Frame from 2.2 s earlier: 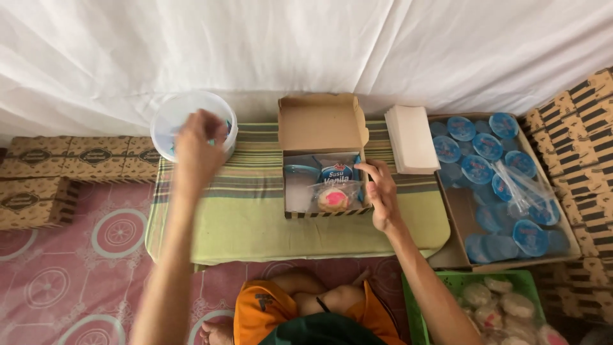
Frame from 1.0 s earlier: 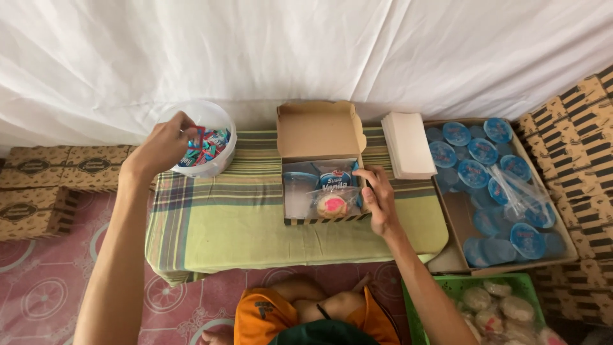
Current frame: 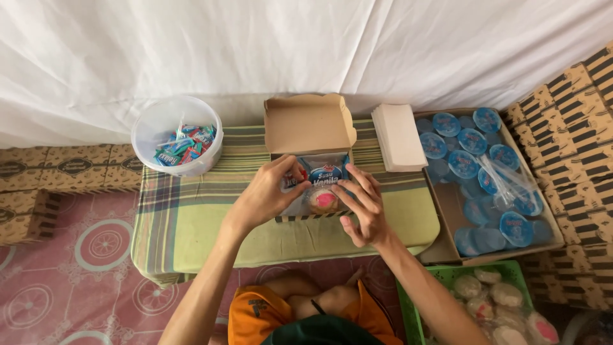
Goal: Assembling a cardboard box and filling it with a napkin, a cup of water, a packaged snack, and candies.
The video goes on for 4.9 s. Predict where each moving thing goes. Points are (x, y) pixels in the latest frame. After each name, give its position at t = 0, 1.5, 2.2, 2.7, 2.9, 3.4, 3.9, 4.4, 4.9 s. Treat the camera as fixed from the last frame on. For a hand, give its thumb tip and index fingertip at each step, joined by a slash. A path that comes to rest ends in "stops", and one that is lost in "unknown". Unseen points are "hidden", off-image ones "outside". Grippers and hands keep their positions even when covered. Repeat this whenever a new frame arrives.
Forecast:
small red and blue wrapped candies: (294, 177) (304, 176) (307, 177) (318, 175) (317, 175) (316, 176) (314, 174) stops
left hand: (306, 185)/(298, 183) (306, 175)/(318, 167) (312, 180)/(304, 175) (319, 184)/(310, 179) (316, 183)/(307, 176) (314, 180)/(308, 174) (311, 186)/(303, 174) (305, 174)/(299, 162) (263, 137)/(268, 154)
right hand: (341, 220)/(329, 187) (343, 209)/(332, 187) (344, 209)/(334, 188) (342, 208)/(334, 185) (342, 207)/(335, 185) (343, 207)/(337, 185) (346, 206)/(340, 187) (350, 204)/(345, 185) (362, 188)/(357, 177)

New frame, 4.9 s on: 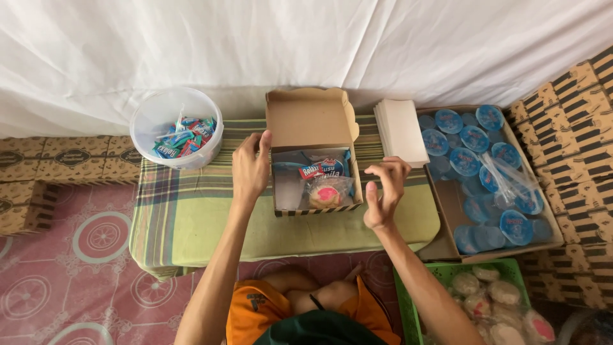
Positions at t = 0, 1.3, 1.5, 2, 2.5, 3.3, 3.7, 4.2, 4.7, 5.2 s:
patterned cardboard snack box: (314, 172) (321, 178) (321, 179) (322, 179) (322, 177) (319, 179) (319, 178) (322, 175) (326, 186) (334, 185)
left hand: (266, 129)/(270, 147) (265, 163)/(278, 142) (268, 166)/(278, 144) (279, 222)/(282, 180) (290, 217)/(284, 181) (291, 216)/(284, 186) (302, 218)/(292, 191) (346, 165)/(337, 135) (314, 164)/(301, 152) (304, 168)/(288, 162)
right hand: (367, 185)/(362, 173) (370, 175)/(365, 176) (370, 177)/(359, 167) (374, 173)/(358, 160) (378, 175)/(355, 158) (365, 174)/(356, 160) (359, 177)/(357, 162) (363, 174)/(357, 161) (360, 181)/(364, 138) (370, 170)/(368, 149)

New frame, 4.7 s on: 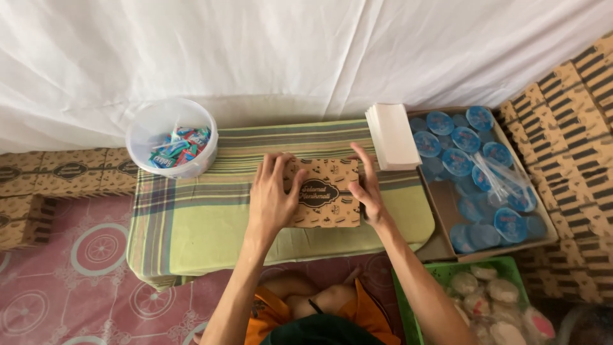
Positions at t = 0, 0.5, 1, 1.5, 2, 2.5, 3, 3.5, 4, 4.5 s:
patterned cardboard snack box: (319, 192) (327, 191) (342, 176) (239, 148) (16, 206) (89, 241) (87, 237) (66, 224) (62, 224) (59, 222)
left hand: (306, 171)/(293, 160) (296, 175)/(281, 170) (358, 207)/(282, 187) (251, 181)/(161, 189) (34, 238)/outside (83, 251)/(55, 264) (121, 247)/(98, 254) (92, 245)/(80, 243) (91, 236)/(69, 241) (90, 236)/(72, 236)
right hand: (351, 186)/(353, 144) (361, 175)/(359, 155) (378, 173)/(377, 154) (377, 168)/(362, 165) (362, 175)/(351, 171) (357, 174)/(348, 170) stops

